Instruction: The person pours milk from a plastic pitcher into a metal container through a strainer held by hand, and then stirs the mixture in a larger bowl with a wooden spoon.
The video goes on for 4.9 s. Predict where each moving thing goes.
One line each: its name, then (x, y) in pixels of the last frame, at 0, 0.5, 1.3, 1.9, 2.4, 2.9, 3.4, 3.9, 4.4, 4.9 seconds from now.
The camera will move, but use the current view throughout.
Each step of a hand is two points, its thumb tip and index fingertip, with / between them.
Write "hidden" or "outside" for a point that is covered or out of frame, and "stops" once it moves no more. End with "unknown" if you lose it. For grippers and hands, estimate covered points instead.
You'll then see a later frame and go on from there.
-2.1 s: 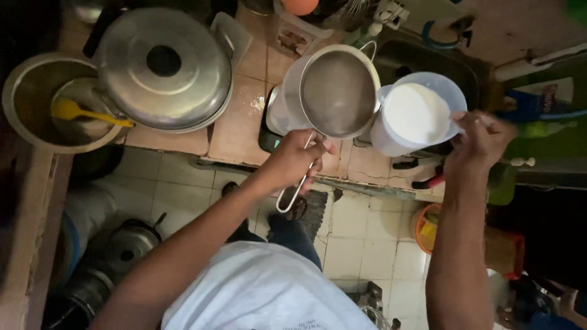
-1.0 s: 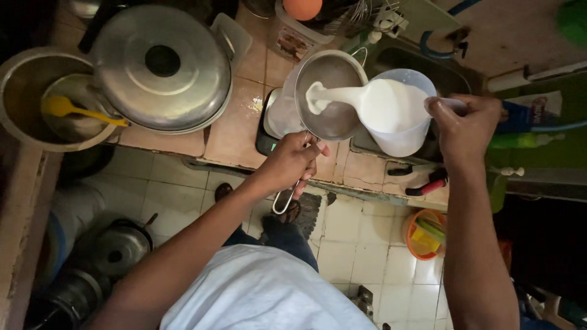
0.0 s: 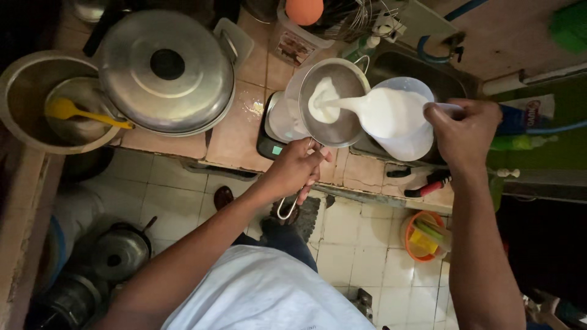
small translucent plastic pitcher: (399, 118) (396, 119) (395, 117) (392, 118) (392, 115) (392, 114) (391, 115) (391, 113) stops
right hand: (430, 109)/(444, 123) (426, 105)/(443, 121) (425, 107)/(444, 122) (416, 103)/(439, 124) (419, 101)/(439, 122) (416, 100)/(443, 120) (414, 99)/(441, 122) (412, 98)/(439, 120) (411, 99)/(436, 118) (408, 96)/(438, 117)

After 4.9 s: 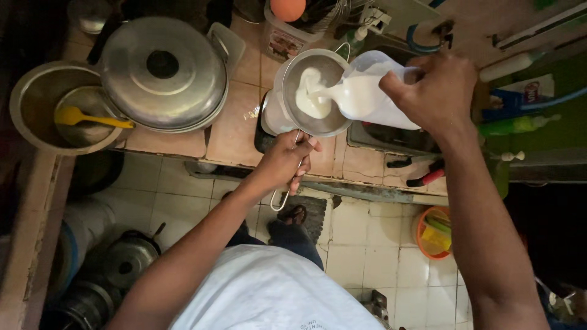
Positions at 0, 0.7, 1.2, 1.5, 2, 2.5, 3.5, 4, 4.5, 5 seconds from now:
small translucent plastic pitcher: (375, 90) (374, 86) (374, 85) (373, 83) (373, 84) (373, 84) (369, 84) (367, 83) (364, 80) (365, 74)
right hand: (391, 75)/(421, 91) (389, 71)/(423, 88) (387, 67)/(418, 87) (389, 69)/(418, 85) (386, 69)/(418, 86) (385, 69)/(416, 88) (381, 69)/(416, 83) (375, 72)/(411, 87) (363, 65)/(403, 84) (356, 70)/(394, 87)

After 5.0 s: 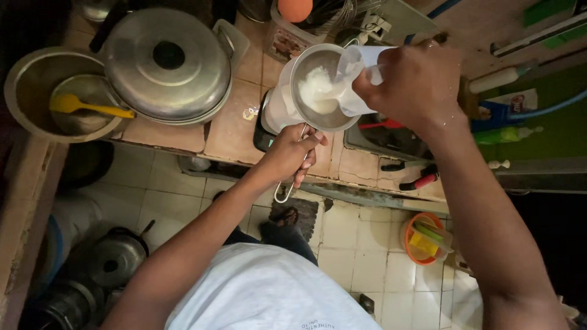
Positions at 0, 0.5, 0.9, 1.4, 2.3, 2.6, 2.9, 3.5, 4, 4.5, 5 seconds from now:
small translucent plastic pitcher: (371, 73) (403, 67) (408, 65) (424, 73) (431, 70) (430, 62) (432, 58) (468, 77) (404, 131) (417, 114) (379, 105)
right hand: (362, 70)/(398, 87) (364, 79)/(389, 88) (357, 89)/(379, 103) (362, 97)/(388, 119) (375, 105)/(389, 117) (375, 110)/(391, 116) (384, 107)/(400, 124) (455, 157)/(441, 179) (374, 170)/(362, 175) (374, 158)/(360, 170) (383, 160)/(379, 164)

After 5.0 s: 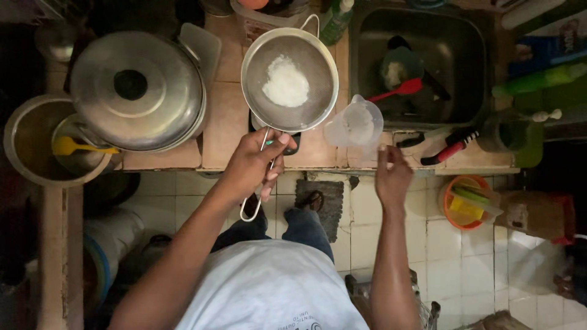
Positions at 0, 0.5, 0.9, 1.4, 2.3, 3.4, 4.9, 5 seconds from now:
metal mesh strainer: (290, 81) (294, 81) (291, 84) (293, 77) (295, 79) (298, 85) (306, 77) (311, 79)
left hand: (286, 135)/(292, 146) (295, 139)/(301, 149) (294, 137)/(301, 147) (292, 131)/(300, 143) (291, 135)/(300, 147) (297, 144)/(309, 149) (297, 139)/(313, 146) (302, 140)/(317, 149)
right hand: (384, 146)/(383, 149) (312, 106)/(284, 68) (295, 117)/(281, 118) (313, 84)/(288, 75) (306, 96)/(283, 81) (300, 134)/(296, 131) (312, 112)/(289, 93) (323, 95)/(298, 76)

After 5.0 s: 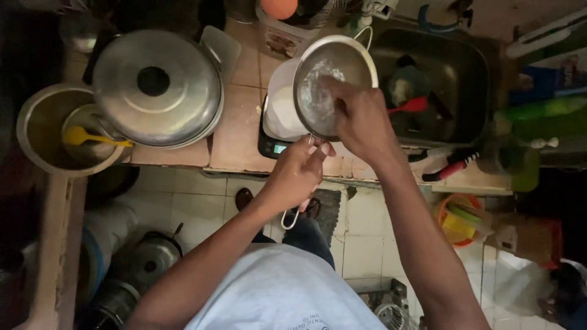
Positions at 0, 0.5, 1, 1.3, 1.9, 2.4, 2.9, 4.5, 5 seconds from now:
metal mesh strainer: (335, 89) (326, 84) (326, 85) (325, 89) (326, 90) (364, 118) (477, 208) hidden hidden
white lump of milk residue: hidden hidden hidden hidden (332, 93) (398, 110) (508, 218) outside hidden
left hand: (321, 146)/(334, 156) (316, 143)/(326, 152) (317, 142)/(327, 154) (318, 141)/(328, 153) (317, 143)/(325, 154) (344, 169)/(349, 184) (458, 244)/(445, 255) unknown
right hand: (344, 105)/(321, 85) (346, 108)/(319, 92) (318, 138)/(305, 127) (314, 128)/(303, 121) (338, 95)/(338, 83) (405, 116)/(405, 104) (512, 228)/(514, 213) outside outside

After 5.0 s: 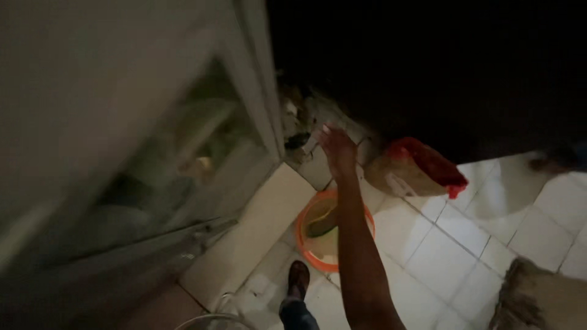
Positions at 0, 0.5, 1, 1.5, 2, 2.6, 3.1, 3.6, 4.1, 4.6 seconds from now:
right hand: (338, 132)/(332, 125) (169, 315)/outside outside outside outside outside unknown

